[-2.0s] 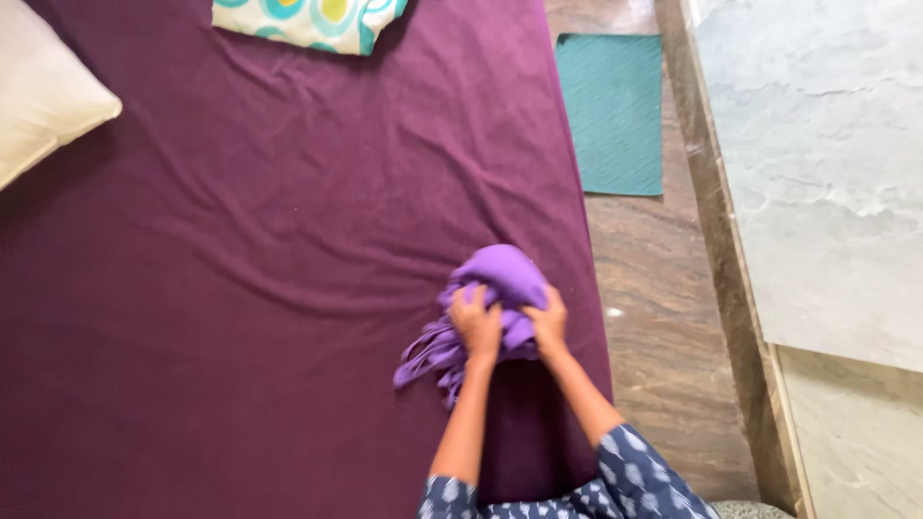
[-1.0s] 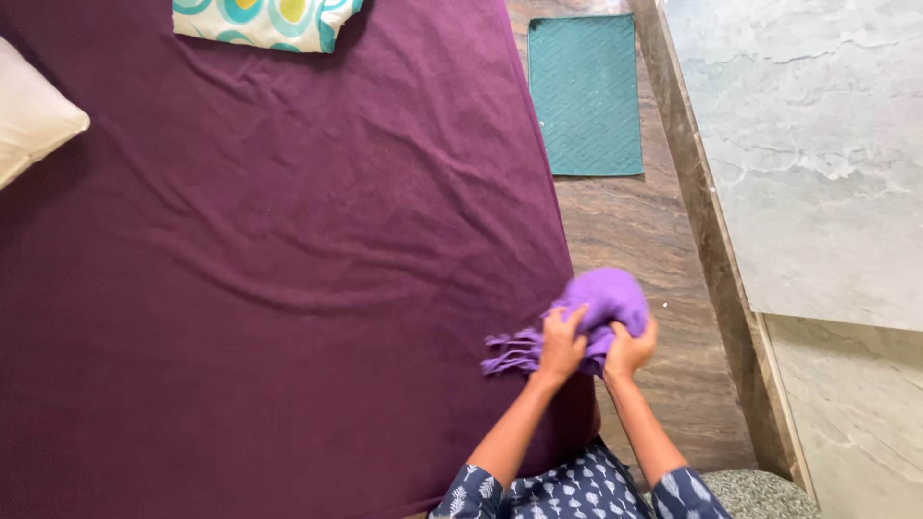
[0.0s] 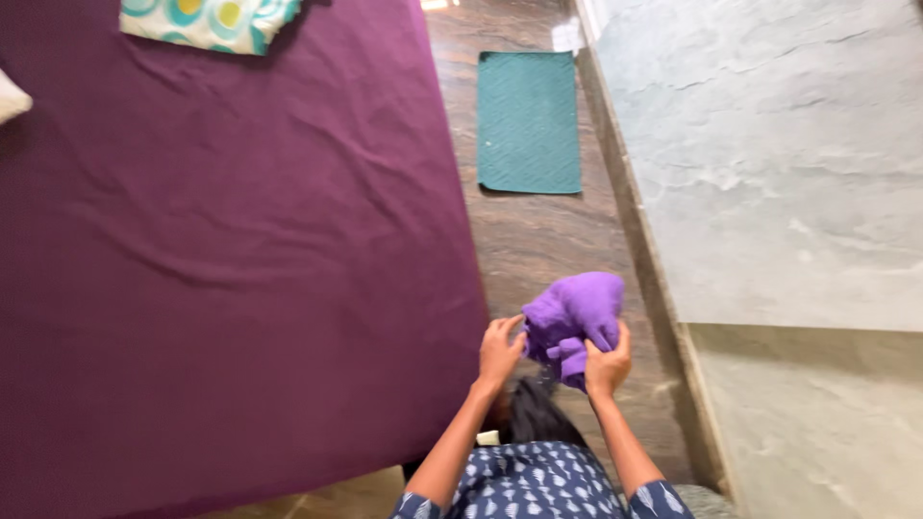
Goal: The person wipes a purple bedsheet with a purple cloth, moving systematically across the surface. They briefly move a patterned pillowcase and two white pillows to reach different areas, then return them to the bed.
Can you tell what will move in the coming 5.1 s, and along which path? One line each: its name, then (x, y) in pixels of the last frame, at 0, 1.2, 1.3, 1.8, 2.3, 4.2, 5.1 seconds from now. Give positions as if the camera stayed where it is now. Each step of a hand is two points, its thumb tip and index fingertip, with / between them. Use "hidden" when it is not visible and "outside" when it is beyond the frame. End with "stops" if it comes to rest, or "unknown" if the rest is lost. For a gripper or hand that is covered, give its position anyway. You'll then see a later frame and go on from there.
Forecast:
purple fringed cloth: (574, 321) (531, 261) (513, 255) (451, 194) (339, 187) (299, 315) (396, 304)
left hand: (524, 338)/(519, 321) (518, 262)/(504, 253) (495, 258)/(487, 249) (435, 216)/(444, 202) (320, 219)/(333, 217) (348, 331)/(341, 343) (425, 333)/(421, 337)
right hand: (587, 340)/(616, 324) (568, 294)/(542, 260) (572, 280)/(545, 208) (488, 179)/(444, 164) (356, 161)/(318, 169) (311, 294)/(297, 305) (407, 282)/(388, 299)

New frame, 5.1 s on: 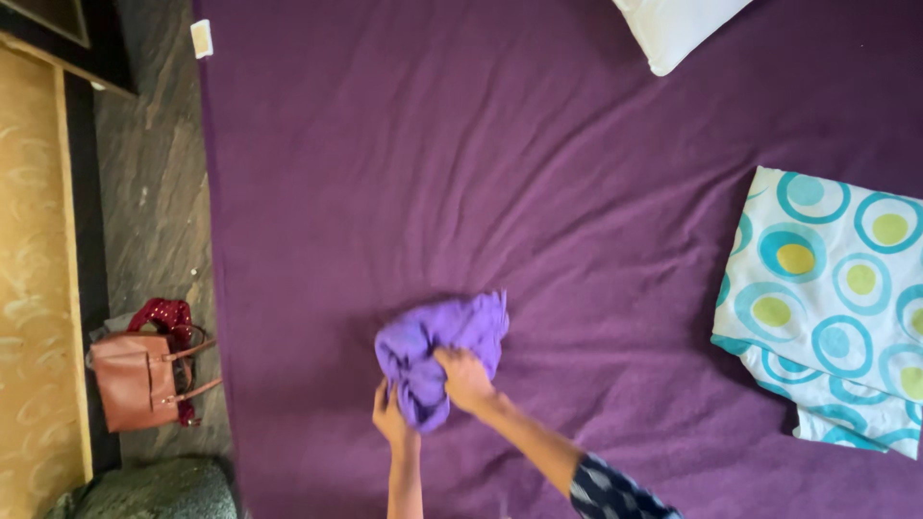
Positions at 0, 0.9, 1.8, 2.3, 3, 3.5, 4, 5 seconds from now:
purple fringed cloth: (433, 353) (435, 485) outside (567, 406) (577, 280) (616, 364) (674, 464) (674, 382)
left hand: (397, 379)/(395, 369) (396, 499)/(395, 483) outside (532, 439)/(520, 412) (543, 306)/(526, 275) (585, 400)/(578, 367) (637, 436)/(657, 417) (637, 421)/(658, 375)
right hand: (453, 375)/(438, 352) (456, 492)/(438, 471) outside (580, 445)/(562, 423) (608, 322)/(597, 291) (624, 414)/(616, 382) (715, 471)/(703, 439) (684, 420)/(680, 390)

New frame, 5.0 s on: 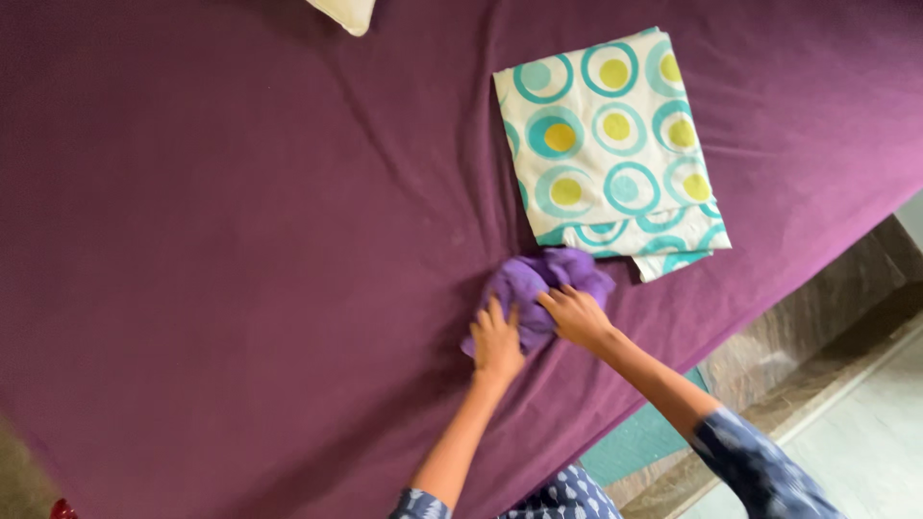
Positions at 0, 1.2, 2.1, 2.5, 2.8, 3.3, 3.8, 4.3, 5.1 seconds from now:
purple fringed cloth: (534, 296) (412, 518) outside (259, 314) (313, 514) (251, 359) outside (327, 499) (391, 407)
left hand: (522, 345)/(516, 298) outside/(383, 514) outside (246, 371)/(236, 346) outside/(287, 502) (244, 411)/(229, 391) outside outside (387, 460)/(372, 440)
right hand: (558, 321)/(542, 299) (451, 509)/(446, 477) outside/(386, 513) (308, 327)/(285, 292) (350, 492)/(330, 457) (300, 368)/(277, 343) outside/(357, 483) (365, 510)/(336, 487) (432, 408)/(405, 394)

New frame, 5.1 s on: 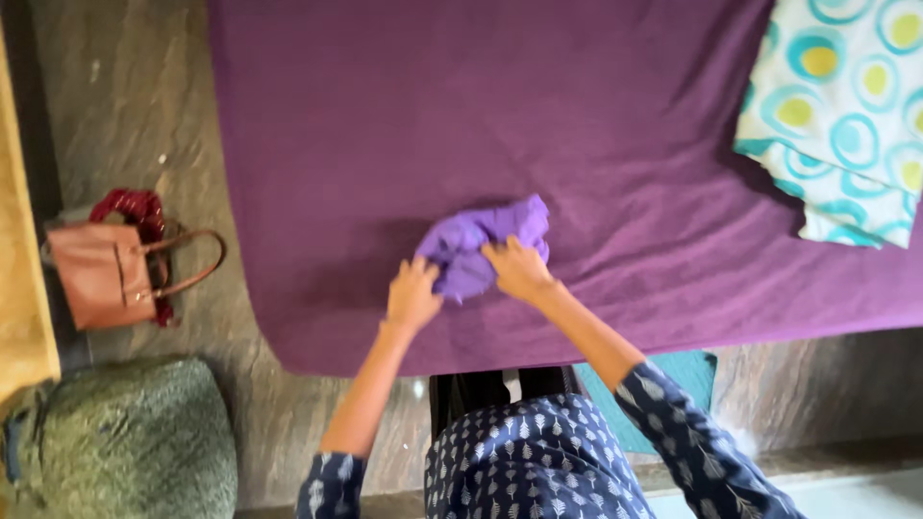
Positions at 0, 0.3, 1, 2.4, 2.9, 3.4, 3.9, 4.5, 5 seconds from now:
purple fringed cloth: (476, 247) (544, 340) (633, 290) (738, 265) stops
folded circle-patterned pillowcase: (844, 108) (844, 108) (844, 108) (844, 108) (763, 120) (776, 104) (547, 163) (310, 234) (360, 233)
left hand: (441, 294)/(438, 270) (499, 373)/(507, 349) (583, 315)/(588, 302) (653, 135)/(637, 130) (661, 109)/(627, 113) (685, 114)/(680, 116) (429, 194)/(428, 185) (262, 313)/(249, 288) (326, 287)/(294, 295)
right hand: (501, 274)/(486, 249) (566, 355)/(548, 326) (647, 318)/(641, 291) (804, 194)/(812, 177) (802, 157)/(818, 169) (814, 156)/(806, 143) (638, 150)/(614, 117) (395, 196)/(384, 176) (485, 202)/(480, 196)

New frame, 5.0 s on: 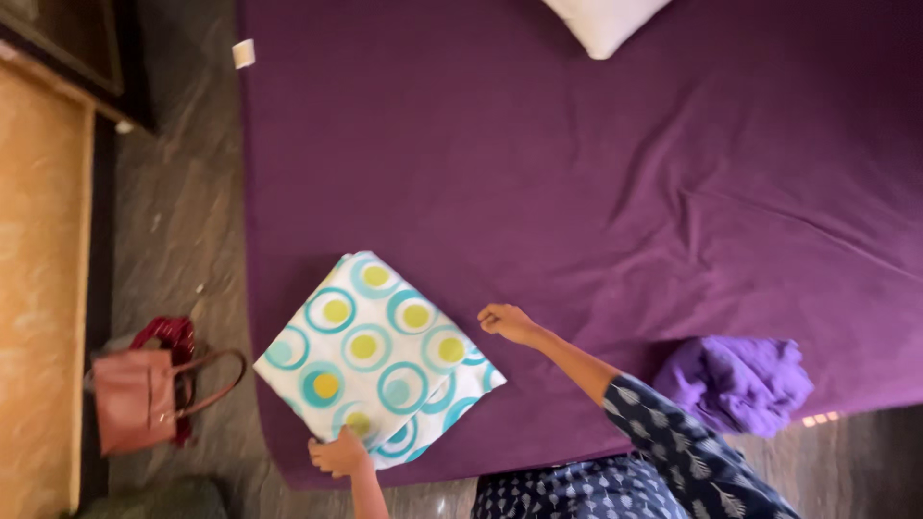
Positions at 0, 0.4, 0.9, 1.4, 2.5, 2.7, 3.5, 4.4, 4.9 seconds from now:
purple fringed cloth: (733, 383) (731, 378) (713, 362) (713, 361) (650, 125) (632, 169) (783, 357) (779, 283) (739, 194)
folded circle-patterned pillowcase: (375, 360) (337, 324) stops
left hand: (345, 421)/(315, 432) (551, 368)/(538, 339) (648, 418)/(657, 362) (656, 396)/(656, 376) (594, 173)/(597, 145) (582, 217)/(579, 191) (740, 369)/(721, 355) (744, 317)/(728, 303) (690, 247)/(686, 221)
right hand: (488, 324)/(484, 317) (649, 369)/(653, 352) (690, 422)/(680, 360) (695, 388)/(672, 362) (634, 163)/(625, 126) (622, 201)/(606, 171) (782, 351)/(756, 337) (777, 304)/(760, 291) (745, 226)/(722, 200)

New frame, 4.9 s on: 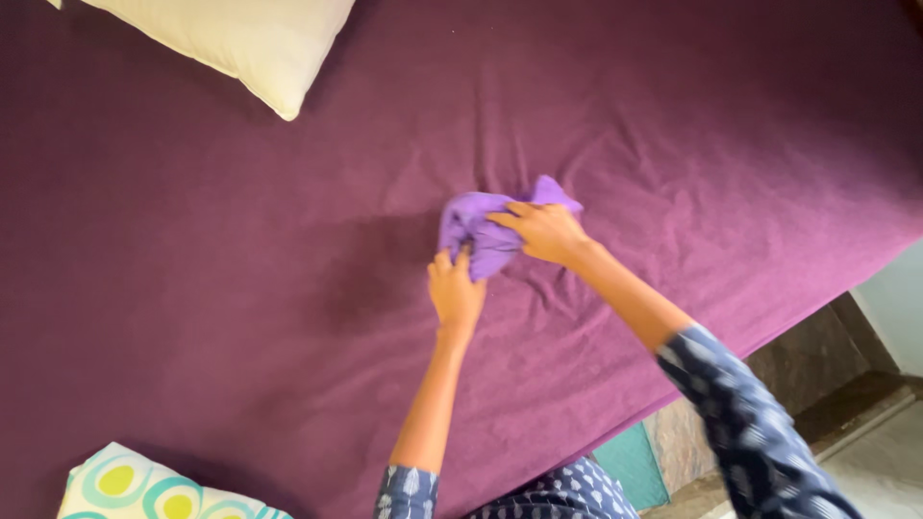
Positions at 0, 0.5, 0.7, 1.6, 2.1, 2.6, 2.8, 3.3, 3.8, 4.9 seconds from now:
purple fringed cloth: (493, 228) (661, 411) (621, 328) (644, 360) (643, 420) (526, 302) (567, 349) (448, 251) (384, 189) (609, 343)
left hand: (486, 280)/(475, 253) (641, 418)/(629, 401) (590, 367)/(578, 349) (608, 398)/(606, 381) (612, 446)/(609, 437) (513, 347)/(510, 323) (544, 392)/(545, 378) (415, 289)/(410, 269) (391, 237)/(377, 215) (579, 374)/(574, 357)
right hand: (529, 245)/(497, 225) (681, 387)/(659, 380) (642, 327)/(618, 310) (667, 364)/(647, 350) (658, 426)/(642, 414) (548, 329)/(529, 308) (573, 364)/(564, 355) (465, 265)/(446, 239) (405, 198)/(390, 188) (625, 347)/(608, 327)

